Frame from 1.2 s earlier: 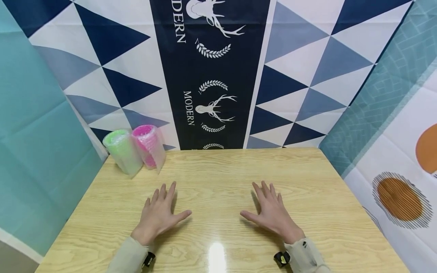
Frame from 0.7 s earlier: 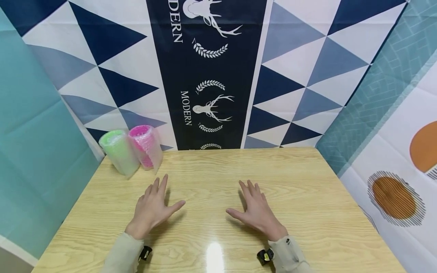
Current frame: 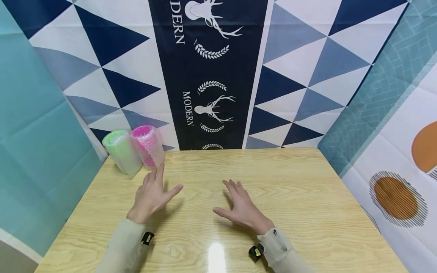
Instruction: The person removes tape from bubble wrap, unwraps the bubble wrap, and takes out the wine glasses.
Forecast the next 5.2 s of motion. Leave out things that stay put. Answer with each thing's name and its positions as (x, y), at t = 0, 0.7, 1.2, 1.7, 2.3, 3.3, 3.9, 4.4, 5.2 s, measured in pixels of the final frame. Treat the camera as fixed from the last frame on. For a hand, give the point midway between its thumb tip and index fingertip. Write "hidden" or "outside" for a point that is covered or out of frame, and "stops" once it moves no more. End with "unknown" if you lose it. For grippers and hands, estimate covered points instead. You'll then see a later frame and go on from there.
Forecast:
pink wine glass in bubble wrap: (148, 147) (148, 147) (148, 147) (148, 147) (148, 147) (151, 147) (152, 148) (154, 153) (168, 164)
left hand: (178, 173) (169, 167) (164, 157) (165, 150) (164, 145) (157, 140) (155, 139) (155, 143) (169, 154)
right hand: (225, 194) (220, 187) (217, 184) (213, 182) (210, 185) (203, 188) (200, 194) (204, 197) (213, 194)

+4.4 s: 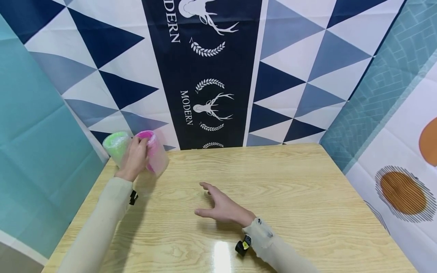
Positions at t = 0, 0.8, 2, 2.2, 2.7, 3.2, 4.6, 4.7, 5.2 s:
pink wine glass in bubble wrap: (154, 153) (168, 164) (195, 180) (197, 182) (206, 188) (210, 191) stops
left hand: (154, 144) (168, 154) (195, 173) (198, 176) (206, 181) (213, 184) (204, 184) (205, 185) (213, 192)
right hand: (205, 196) (214, 194) (217, 176) (216, 176) (217, 176) (217, 178) (220, 182) (222, 181) (228, 175)

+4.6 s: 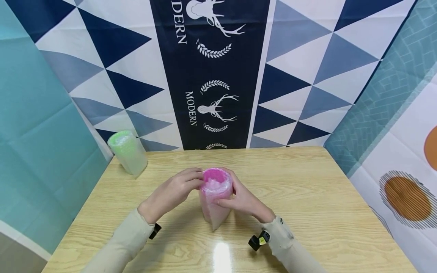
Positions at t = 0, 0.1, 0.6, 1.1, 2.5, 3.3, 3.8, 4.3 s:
left hand: (207, 185) (208, 186) (217, 193) (218, 194) (216, 197) (221, 192) (223, 194) (224, 194)
right hand: (223, 184) (225, 182) (232, 177) (226, 185) (232, 190) (243, 184) (238, 187) (229, 196)

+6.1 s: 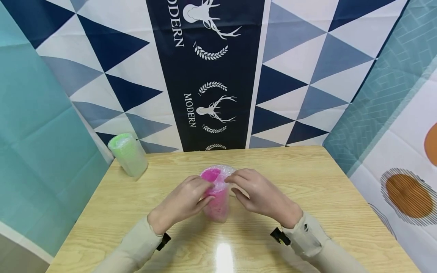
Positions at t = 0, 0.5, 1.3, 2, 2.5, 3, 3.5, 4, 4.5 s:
right hand: (236, 186) (227, 190) (235, 190) (236, 189) (226, 191) (231, 191) (241, 184) (235, 178) (230, 182)

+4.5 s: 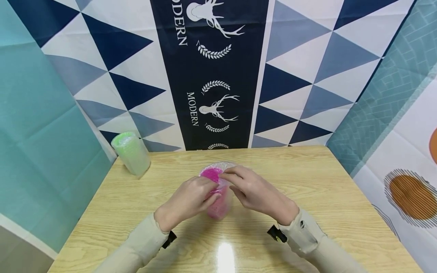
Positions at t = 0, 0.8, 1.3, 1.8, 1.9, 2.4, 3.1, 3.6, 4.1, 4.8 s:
right hand: (232, 182) (242, 183) (234, 185) (230, 187) (231, 188) (235, 188) (241, 188) (240, 187) (231, 193) (231, 192)

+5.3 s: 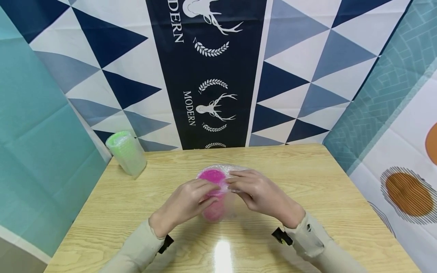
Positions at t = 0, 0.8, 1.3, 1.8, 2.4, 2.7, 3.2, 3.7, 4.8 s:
right hand: (237, 191) (234, 182) (231, 186) (233, 191) (235, 190) (227, 192) (229, 195) (236, 191) (235, 187)

